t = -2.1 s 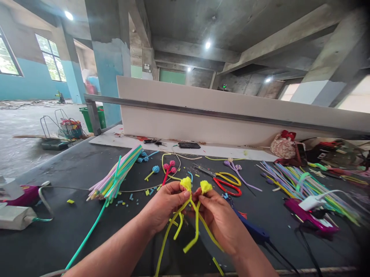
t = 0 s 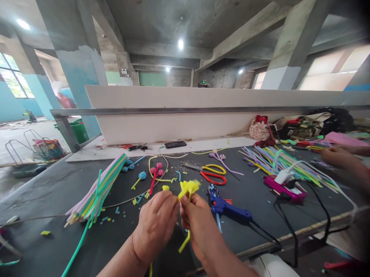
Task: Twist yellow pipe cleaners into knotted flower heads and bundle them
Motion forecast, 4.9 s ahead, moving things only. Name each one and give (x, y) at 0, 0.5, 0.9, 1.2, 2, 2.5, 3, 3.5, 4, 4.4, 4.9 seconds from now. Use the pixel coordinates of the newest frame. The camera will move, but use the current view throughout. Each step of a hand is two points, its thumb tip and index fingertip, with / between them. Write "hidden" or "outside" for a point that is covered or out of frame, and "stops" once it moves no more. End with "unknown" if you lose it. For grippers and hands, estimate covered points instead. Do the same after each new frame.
yellow pipe cleaner flower: (184, 190) (178, 201) (186, 183) (180, 189) (179, 195) (195, 179) (189, 186) (174, 205) (177, 197) (179, 201) (165, 181)
yellow pipe cleaner flower: (193, 189) (185, 217) (197, 184) (192, 190) (189, 207) (207, 181) (199, 189) (189, 214) (189, 201) (195, 205) (194, 188)
left hand: (175, 205)/(179, 209) (177, 211)/(170, 214) (166, 194)/(167, 188) (172, 204)/(177, 201) (178, 205)/(175, 211) (172, 207)/(181, 201) (180, 201)/(185, 201) (179, 227)/(175, 228) (173, 216)/(175, 219) (189, 217)/(175, 228) (168, 193)/(162, 199)
right hand: (178, 193)/(182, 202) (183, 208)/(178, 213) (182, 187)/(185, 196) (177, 193)/(183, 203) (179, 201)/(179, 209) (190, 182)/(195, 192) (184, 194)/(188, 199) (180, 218)/(184, 229) (177, 206)/(188, 216) (179, 213)/(191, 215) (184, 186)/(179, 190)

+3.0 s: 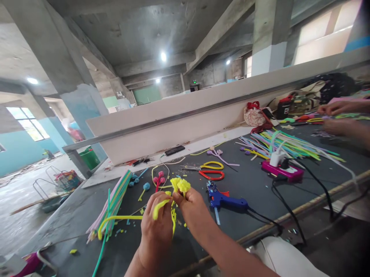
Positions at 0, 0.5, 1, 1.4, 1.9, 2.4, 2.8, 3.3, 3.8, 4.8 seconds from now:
yellow pipe cleaner flower: (175, 187) (164, 205) (166, 198) (166, 201) (151, 187) (150, 186) (160, 188) (160, 186) (161, 193) (161, 194)
yellow pipe cleaner flower: (184, 188) (175, 210) (175, 200) (179, 202) (178, 188) (180, 176) (172, 192) (171, 191) (169, 197) (170, 198)
left hand: (169, 201)/(173, 201) (168, 222)/(168, 225) (163, 215)/(167, 218) (174, 213)/(167, 225) (153, 196)/(152, 202) (156, 192)/(155, 200) (168, 196)/(169, 208) (167, 194)/(168, 205) (167, 208)/(168, 211) (169, 206)/(168, 210)
right hand: (171, 195)/(176, 199) (168, 215)/(171, 223) (166, 206)/(174, 212) (165, 211)/(176, 211) (167, 188)/(167, 192) (177, 183)/(177, 191) (170, 197)/(172, 205) (165, 200)/(172, 202) (161, 205)/(164, 204) (164, 207)/(167, 209)

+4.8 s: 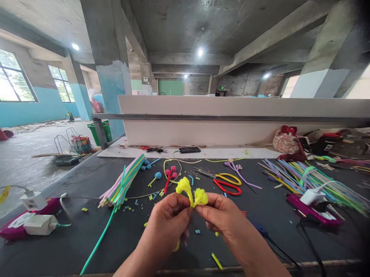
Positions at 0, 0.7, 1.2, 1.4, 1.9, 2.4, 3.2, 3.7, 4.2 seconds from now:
yellow pipe cleaner flower: (187, 191) (186, 191) (184, 193) (185, 191) (185, 186) (188, 184) (181, 202) (175, 217) (182, 198)
yellow pipe cleaner flower: (199, 199) (196, 196) (193, 198) (193, 195) (194, 194) (196, 191) (199, 205) (201, 216) (192, 197)
left hand: (196, 207)/(190, 209) (195, 208)/(193, 211) (195, 210)/(189, 211) (190, 208)/(189, 210) (192, 203)/(189, 206) (193, 204)/(193, 210) (183, 223)/(188, 233) (176, 231)/(172, 232) (184, 206)/(178, 211)
right hand: (193, 206)/(193, 209) (195, 203)/(195, 205) (193, 203)/(193, 206) (192, 201)/(193, 208) (191, 202)/(194, 207) (192, 200)/(197, 207) (196, 224)/(189, 227) (181, 217)/(187, 220) (221, 204)/(229, 189)

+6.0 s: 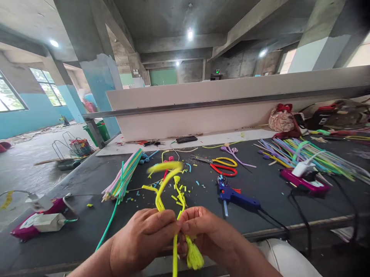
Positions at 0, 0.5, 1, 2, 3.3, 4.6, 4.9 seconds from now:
yellow pipe cleaner flower: (178, 229) (176, 229) (173, 226) (151, 254) (165, 227) (162, 242) (143, 270)
yellow pipe cleaner flower: (193, 252) (187, 253) (183, 248) hidden (175, 253) (177, 268) (169, 264)
left hand: (178, 239)/(182, 227) (168, 235)/(176, 230) (169, 241)/(177, 233) (151, 254)/(153, 245) (162, 228)/(157, 238) (158, 241)/(159, 250) (146, 273)/(143, 268)
right hand: (182, 230)/(180, 229) (176, 230)/(178, 227) (172, 226)/(172, 226) (164, 253)/(157, 265) (163, 228)/(168, 232) (161, 244)/(167, 247) (161, 268)/outside

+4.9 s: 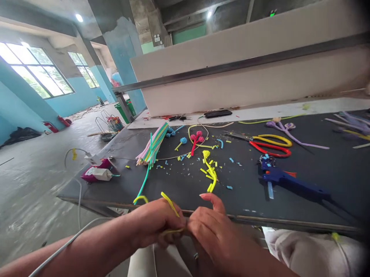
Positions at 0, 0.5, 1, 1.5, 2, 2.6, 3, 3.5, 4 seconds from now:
yellow pipe cleaner flower: (180, 227) (182, 222) (182, 212) (195, 215) (211, 205) (203, 216) (191, 204) (198, 212) (197, 227)
yellow pipe cleaner flower: (207, 230) (195, 222) (204, 214) (219, 225) (241, 241) (235, 249) (228, 245) (221, 240) (231, 255)
left hand: (183, 230)/(180, 225) (186, 216)/(178, 222) (184, 210)/(179, 209) (198, 204)/(196, 211) (189, 238)/(201, 231) (197, 217)/(201, 224) (197, 207)/(190, 219) (178, 221)/(183, 233) (196, 229)/(204, 230)
right hand: (197, 230)/(190, 241) (184, 232)/(183, 213) (206, 231)/(194, 195) (205, 215)/(199, 219) (214, 204)/(215, 207) (207, 220)/(207, 218) (205, 215)/(197, 217) (198, 208)/(200, 211) (201, 224)/(202, 221)

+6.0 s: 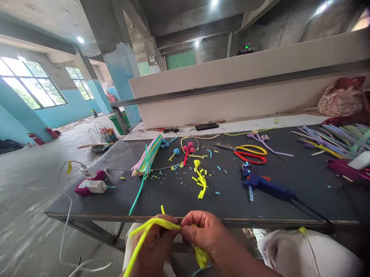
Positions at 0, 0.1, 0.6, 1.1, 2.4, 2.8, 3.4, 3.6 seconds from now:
yellow pipe cleaner flower: (178, 228) (177, 230) (170, 230) (167, 232) (177, 237) (172, 232) (176, 238) (175, 237)
yellow pipe cleaner flower: (201, 255) (200, 258) (193, 258) (186, 258) hidden (198, 264) (195, 264) hidden
left hand: (173, 224)/(175, 225) (173, 230)/(175, 232) (177, 228)/(169, 242) (172, 236)/(169, 247) (154, 224)/(157, 208) (173, 230)/(179, 234) (173, 240)/(180, 243) (171, 241)/(175, 249)
right hand: (178, 230)/(185, 231) (176, 233)/(182, 234) (183, 238)/(179, 247) (177, 238)/(177, 242) (188, 240)/(189, 256) (185, 240)/(191, 256) (181, 243)/(183, 255) (182, 241)/(183, 257)

